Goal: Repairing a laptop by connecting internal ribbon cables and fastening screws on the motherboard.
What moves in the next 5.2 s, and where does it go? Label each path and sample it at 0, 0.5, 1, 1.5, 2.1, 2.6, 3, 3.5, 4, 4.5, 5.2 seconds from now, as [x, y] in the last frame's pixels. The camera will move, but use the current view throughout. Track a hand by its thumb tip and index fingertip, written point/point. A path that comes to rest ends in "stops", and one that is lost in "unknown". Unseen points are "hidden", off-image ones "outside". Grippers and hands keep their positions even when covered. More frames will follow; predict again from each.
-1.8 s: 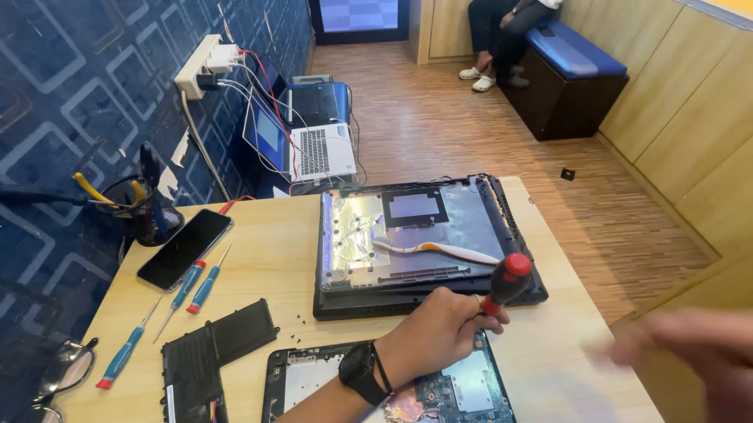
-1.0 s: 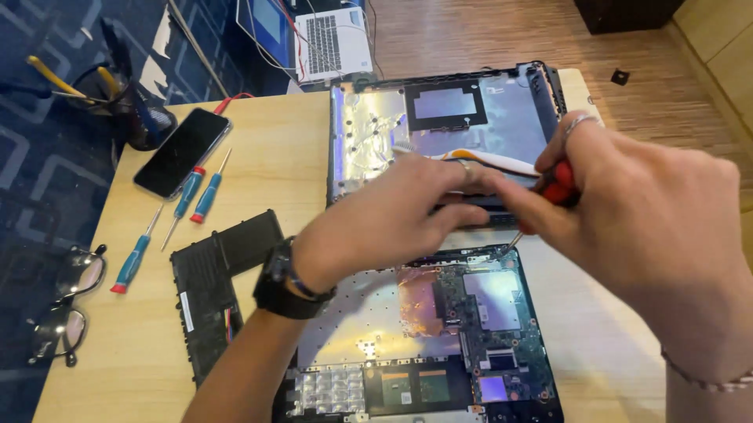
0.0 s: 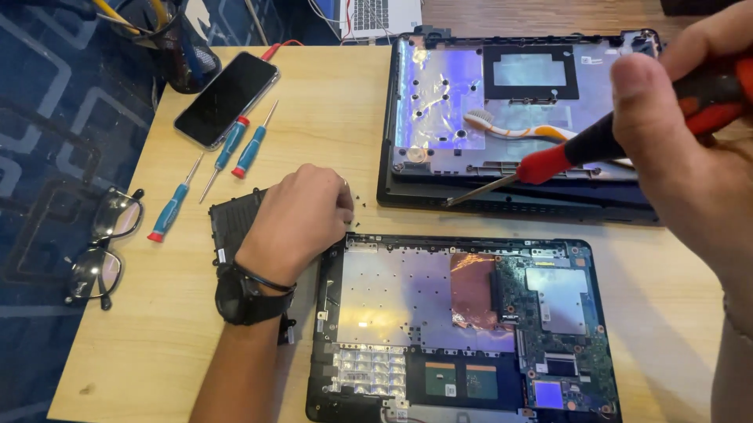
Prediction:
red and black screwdriver: [555, 161] [597, 173] [660, 207] [670, 267] [690, 174] [725, 205] outside outside [661, 210] [667, 197] [679, 186]
tiny black screw: [449, 202] [488, 207] [535, 239] [559, 308] [529, 232] [548, 254] [574, 312] [548, 282] hidden hidden hidden
left hand: [337, 212]/[343, 222] [327, 217]/[336, 228] [346, 209]/[341, 206] [347, 196]/[348, 186] [355, 196]/[351, 191] [361, 200]/[344, 206] [357, 195]/[355, 194] [355, 170]/[345, 176] [461, 228]/[461, 223] [449, 216]/[464, 218] [457, 202]/[466, 217]
right hand: [610, 74]/[667, 64] [664, 71]/[719, 110] [752, 94]/outside [726, 163]/outside outside outside outside outside outside outside outside

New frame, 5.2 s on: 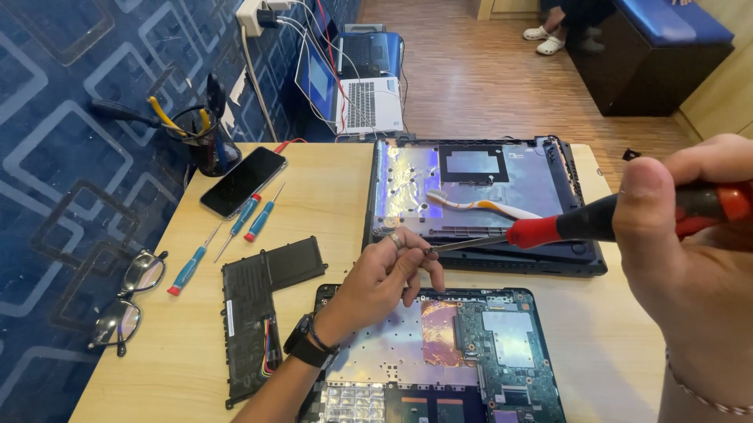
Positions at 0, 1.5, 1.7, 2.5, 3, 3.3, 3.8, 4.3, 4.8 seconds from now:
red and black screwdriver: [545, 230] [533, 221] [537, 213] [640, 259] [567, 274] [524, 266] [520, 266] [509, 266] [498, 267]
tiny black screw: hidden hidden hidden [477, 282] [488, 304] [461, 292] [459, 295] [460, 296] hidden
left hand: [420, 251]/[428, 262] [411, 242]/[415, 254] [413, 245]/[416, 250] [459, 295]/[467, 264] [462, 336]/[447, 301] [459, 336]/[438, 305] [459, 337]/[433, 309] [461, 330]/[441, 297] [482, 280]/[483, 289]
right hand: [624, 164]/[663, 169] [602, 151]/[638, 177] [585, 208]/[635, 158] [711, 232]/[696, 231] [589, 248]/[636, 226] [538, 245]/[580, 230] [532, 244]/[571, 231] [510, 245]/[548, 224] [517, 278]/[509, 255]

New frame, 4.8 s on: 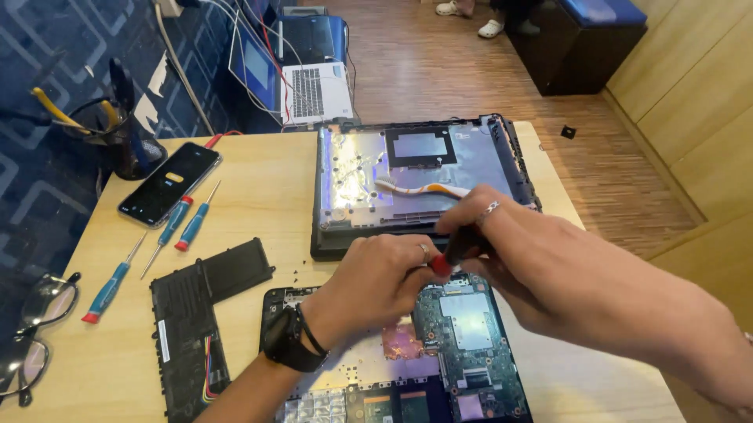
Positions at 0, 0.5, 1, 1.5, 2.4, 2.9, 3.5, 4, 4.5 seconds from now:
red and black screwdriver: [447, 260] [438, 267] [434, 276] [455, 272] [444, 273] [438, 270] [447, 274] [437, 274] [504, 271]
left hand: [434, 273]/[437, 282] [424, 280]/[430, 284] [431, 300]/[443, 279] [442, 284]/[443, 281] [428, 278]/[438, 277] [439, 290]/[446, 279] [430, 286]/[452, 288] [342, 249]/[356, 241] [285, 269]/[290, 265]
right hand: [466, 270]/[458, 246] [469, 283]/[459, 269] [444, 274]/[479, 257] [420, 283]/[503, 258] [442, 280]/[469, 229] [447, 269]/[494, 235] [450, 273]/[516, 234] [438, 283]/[462, 237] [528, 293]/[542, 239]

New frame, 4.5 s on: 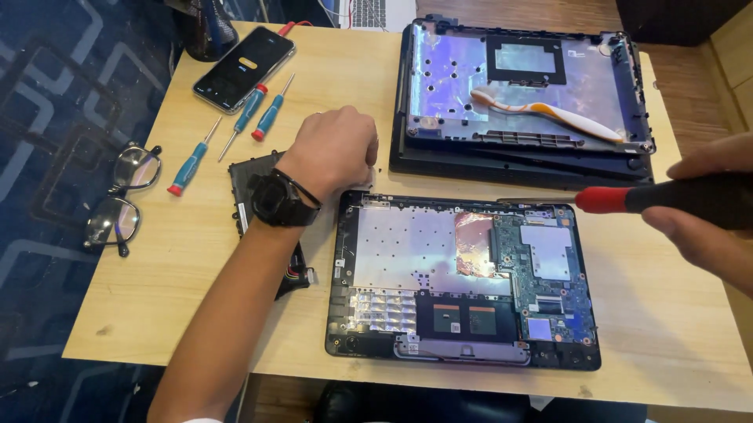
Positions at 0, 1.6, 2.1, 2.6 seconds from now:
red and black screwdriver: [614, 200] hidden hidden [624, 318]
left hand: [360, 171]/[366, 167] [488, 237]/[482, 244] [463, 229]/[473, 249] [455, 241]/[483, 228]

